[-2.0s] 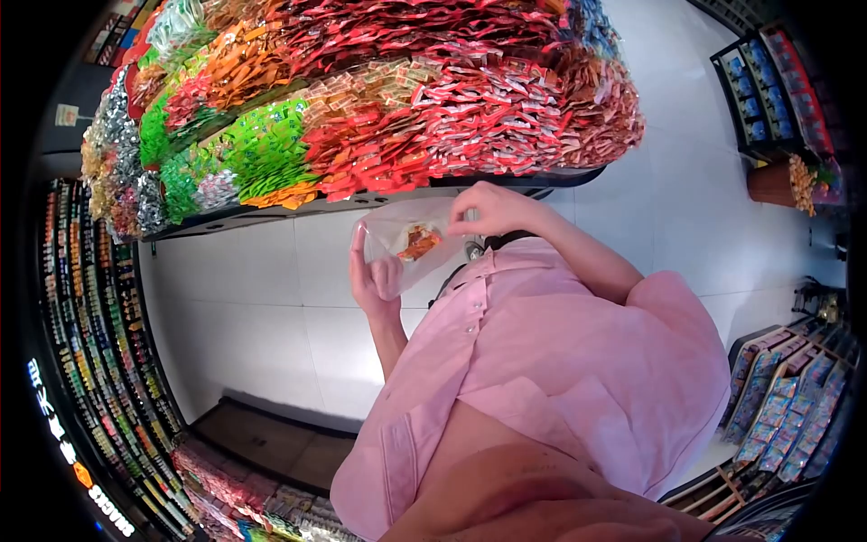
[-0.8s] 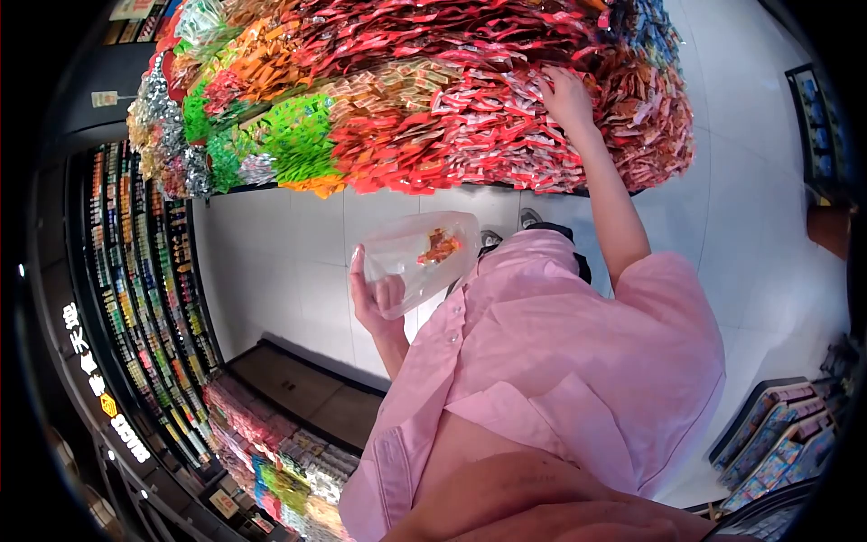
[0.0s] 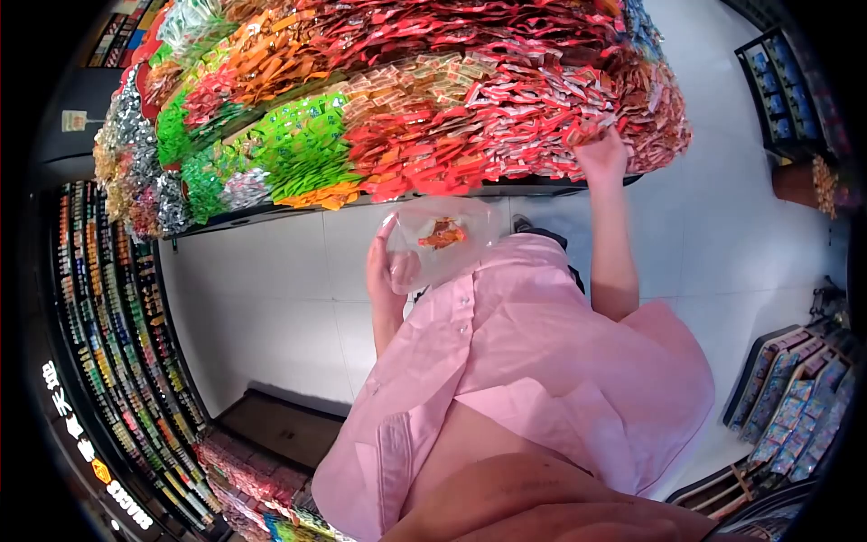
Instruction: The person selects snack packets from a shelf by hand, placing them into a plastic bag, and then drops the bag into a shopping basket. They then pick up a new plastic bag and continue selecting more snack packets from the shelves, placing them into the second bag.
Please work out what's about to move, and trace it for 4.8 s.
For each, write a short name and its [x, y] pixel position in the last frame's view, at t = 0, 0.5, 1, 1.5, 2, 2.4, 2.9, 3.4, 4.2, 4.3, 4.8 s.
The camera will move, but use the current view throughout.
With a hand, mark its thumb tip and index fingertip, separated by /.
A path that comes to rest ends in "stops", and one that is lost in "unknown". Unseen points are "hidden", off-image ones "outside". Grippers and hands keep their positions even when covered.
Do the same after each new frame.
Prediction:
clear plastic bag: [436, 241] [383, 259] [357, 267] [343, 273] [352, 270] [342, 261] [342, 266] [346, 268] stops
red and white snack packet: [589, 134] [413, 217] [383, 244] [390, 260] [348, 268] [337, 266] [339, 271] stops
beige-edged brown snack packet: hidden hidden hidden hidden hidden hidden [428, 71] [428, 72] [372, 223] [369, 231] [358, 243]
left hand: [373, 240]/[396, 214] [336, 246]/[358, 226] [322, 255]/[343, 236] [315, 262]/[332, 241] [314, 259]/[331, 237] [307, 262]/[321, 242] [303, 266]/[318, 245] [306, 269]/[320, 248] stops
right hand: [609, 121]/[598, 112] [443, 170]/[385, 187] [382, 245]/[361, 224] [398, 265]/[393, 257] [367, 259]/[362, 245] [399, 181]/[400, 171] [425, 76]/[432, 56] [423, 83]/[430, 75] [366, 212]/[360, 214] [362, 221]/[356, 220] [354, 247]/[346, 236]

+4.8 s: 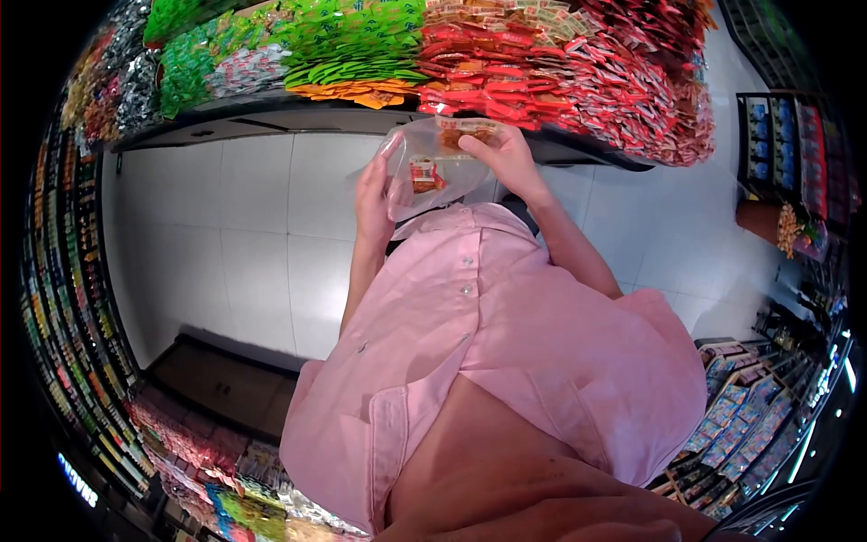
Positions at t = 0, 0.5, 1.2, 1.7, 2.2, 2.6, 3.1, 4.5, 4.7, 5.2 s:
clear plastic bag: [433, 172] [446, 176] [450, 168] [455, 160] [442, 148] [439, 144] [441, 144] [464, 133] [473, 139] [476, 143]
beige-edged brown snack packet: [467, 137] [438, 183] [435, 171] [444, 162] [435, 153] [433, 146] [440, 147] [462, 128] [471, 132] [469, 125]
red snack packet: hidden hidden hidden hidden [560, 72] [559, 70] [582, 61] [471, 137] [470, 149] [476, 149]
left hand: [378, 155]/[401, 135] [397, 157]/[423, 140] [401, 150]/[426, 136] [404, 137]/[429, 127] [388, 138]/[408, 125] [377, 138]/[394, 122] [378, 138]/[396, 122] [412, 117]/[428, 104] [426, 119]/[440, 107] [417, 121]/[423, 110]
right hand: [462, 139]/[449, 124] [452, 190]/[441, 184] [509, 136]/[506, 125] [561, 120]/[563, 104] [572, 83]/[570, 73] [565, 79]/[564, 74] [598, 60]/[591, 51] [486, 140]/[477, 128] [481, 149]/[468, 141] [497, 156]/[489, 149]

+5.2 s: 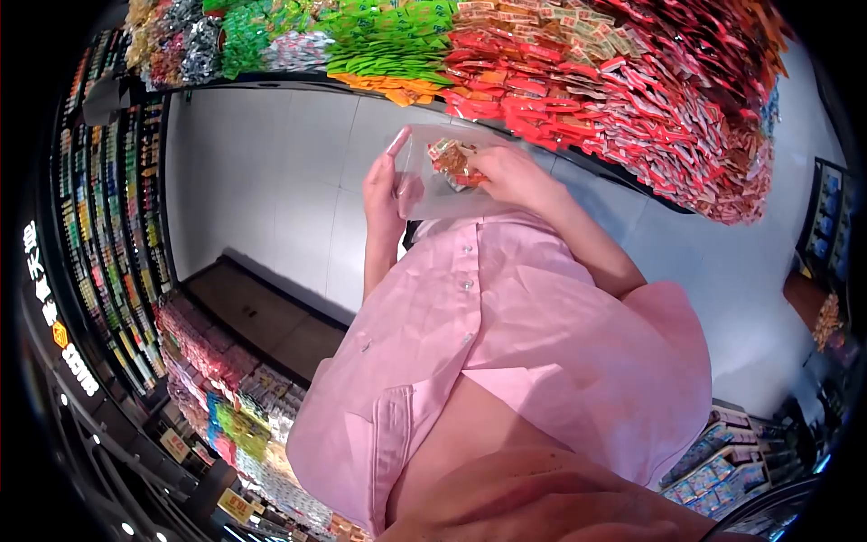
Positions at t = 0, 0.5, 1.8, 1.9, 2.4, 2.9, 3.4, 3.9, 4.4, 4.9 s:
clear plastic bag: [447, 171] [440, 170] [314, 148] [309, 146] [301, 139] [293, 119] [295, 97] [307, 89] [302, 84] [297, 87]
red snack packet: [465, 169] [467, 169] [308, 157] [302, 154] [295, 148] [293, 125] [296, 103] hidden hidden hidden
orange snack packet: hidden hidden hidden hidden hidden hidden outside hidden outside [309, 32]
left hand: [384, 151]/[406, 133] [387, 154]/[408, 138] [277, 138]/[297, 125] [272, 138]/[292, 125] [266, 128]/[284, 115] [252, 121]/[271, 106] [250, 107]/[269, 92] [257, 99]/[279, 84] [255, 86]/[277, 71] [255, 82]/[279, 67]
right hand: [486, 178]/[479, 170] [492, 175]/[479, 161] [515, 259]/[511, 264] [503, 270]/[497, 276] [492, 160]/[494, 160] outside outside unknown

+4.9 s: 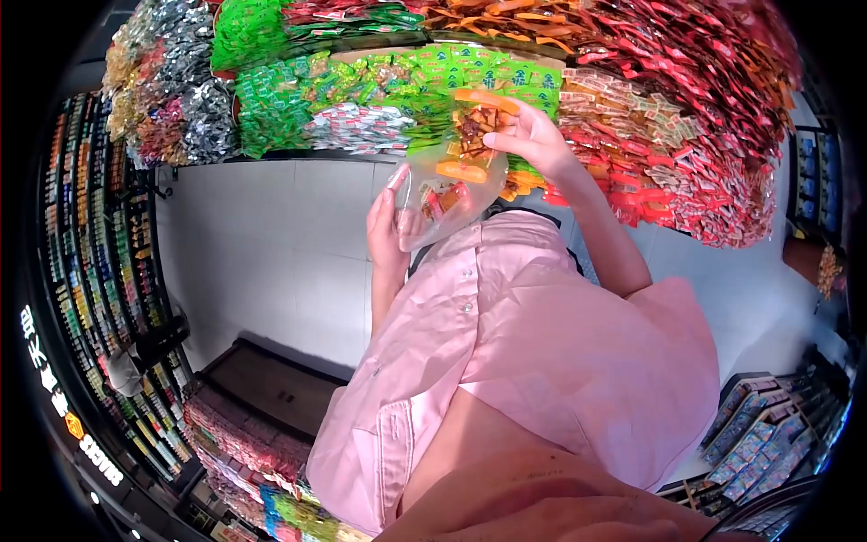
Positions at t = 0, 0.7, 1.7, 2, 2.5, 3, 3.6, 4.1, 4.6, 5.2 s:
clear plastic bag: [447, 201] [405, 215] [374, 237] [373, 233] [355, 236] [351, 238] [352, 241] [357, 245] [375, 248] [395, 245]
orange snack packet: [475, 135] [411, 212] [372, 233] [366, 234] [350, 237] [345, 240] [345, 243] [352, 243] [370, 245] [392, 242]
green enoki mushroom snack packet: hidden hidden hidden hidden [507, 76] [504, 74] [412, 147] [400, 194] [411, 199] [426, 199]
left hand: [383, 189]/[406, 168] [353, 204]/[379, 184] [336, 217]/[362, 207] [332, 218]/[358, 208] [316, 220]/[340, 207] [311, 224]/[335, 210] [309, 226]/[332, 209] [316, 232]/[340, 215] [334, 230]/[358, 215] [356, 227]/[383, 214]
right hand: [486, 136]/[472, 100] [411, 207]/[404, 199] [415, 221]/[415, 212] [457, 153]/[459, 145] [511, 76]/[522, 53] [505, 77]/[514, 62] [423, 125]/[424, 114] [403, 174]/[405, 171] [421, 177]/[416, 167] [432, 193]/[410, 178]

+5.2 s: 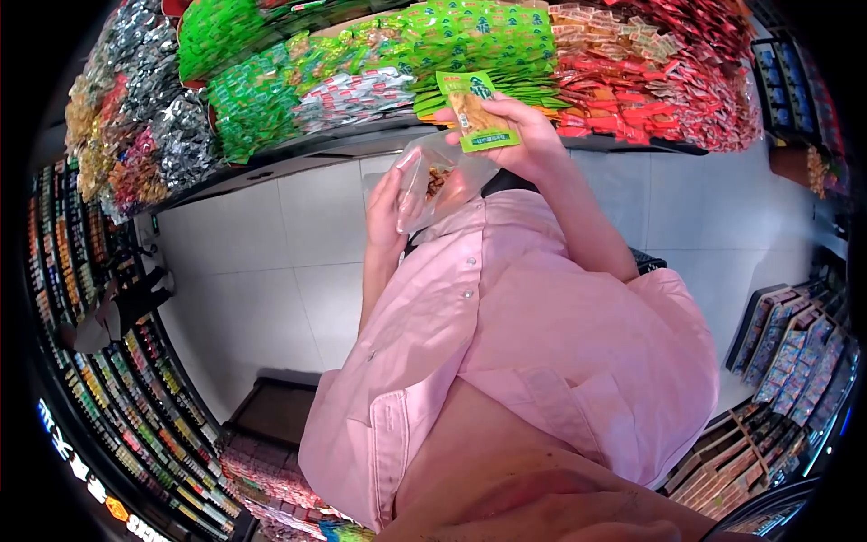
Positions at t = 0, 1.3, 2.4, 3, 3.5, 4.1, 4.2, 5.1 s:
clear plastic bag: [440, 182] [453, 161] [458, 167] [456, 171] [447, 178] [445, 173] [445, 176] [399, 187]
orange snack packet: [436, 180] [447, 156] [453, 161] [452, 168] [446, 172] hidden hidden hidden
green enoki mushroom snack packet: [477, 111] [489, 39] [497, 55] [491, 74] [479, 97] [448, 163] [451, 170] [389, 187]
left hand: [393, 169]/[418, 154] [404, 145]/[430, 130] [410, 148]/[436, 134] [409, 153]/[435, 137] [395, 154]/[425, 135] [396, 152]/[425, 134] [401, 152]/[430, 135] [345, 176]/[371, 157]
right hand: [485, 100]/[453, 95] [500, 60]/[466, 32] [504, 80]/[476, 53] [499, 98]/[475, 71] [489, 137]/[464, 97] [466, 163]/[454, 155] [465, 165]/[454, 158] [437, 175]/[433, 169]

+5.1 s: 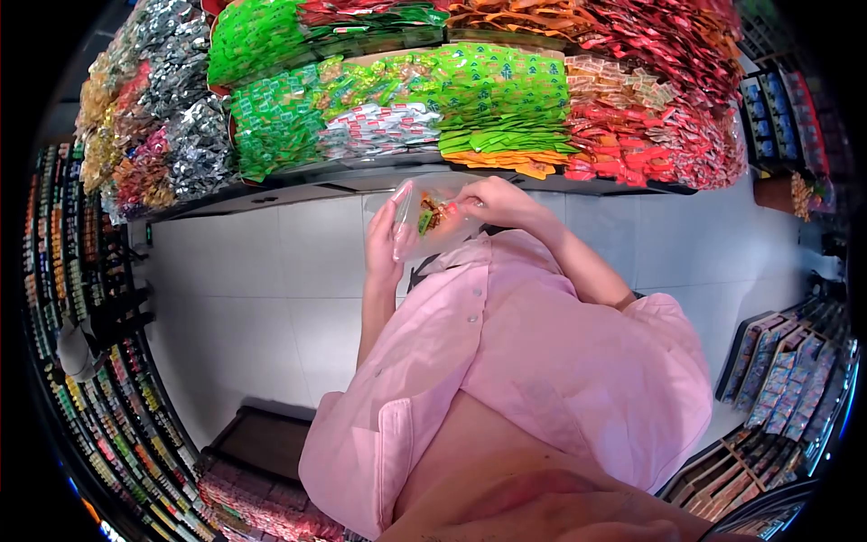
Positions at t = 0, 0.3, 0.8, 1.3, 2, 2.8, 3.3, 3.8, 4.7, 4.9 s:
clear plastic bag: [433, 217] [422, 219] [412, 218] [414, 208] [428, 182] [401, 190] [327, 203] [290, 211] [316, 212] [318, 206]
green enoki mushroom snack packet: [427, 215] [413, 225] [403, 222] [404, 210] [417, 183] [389, 203] [319, 209] [284, 223] [306, 220] [308, 212]
small yellow-green snack packet: hidden hidden hidden hidden hidden hidden hidden [336, 73] [334, 96] [336, 103]
left hand: [387, 200]/[411, 185] [374, 203]/[395, 188] [365, 207]/[387, 191] [366, 196]/[390, 183] [367, 187]/[387, 169] [340, 213]/[352, 191] [279, 216]/[298, 198] [251, 219]/[268, 203] [273, 203]/[293, 191] [277, 197]/[300, 185]
right hand: [468, 209]/[462, 204] [451, 210]/[456, 211] [439, 203]/[443, 203] [443, 193]/[446, 192] [460, 102]/[458, 101] [384, 71]/[381, 62] [320, 76]/[344, 59] [321, 76]/[339, 66] [331, 94]/[337, 98] [333, 98]/[347, 106]

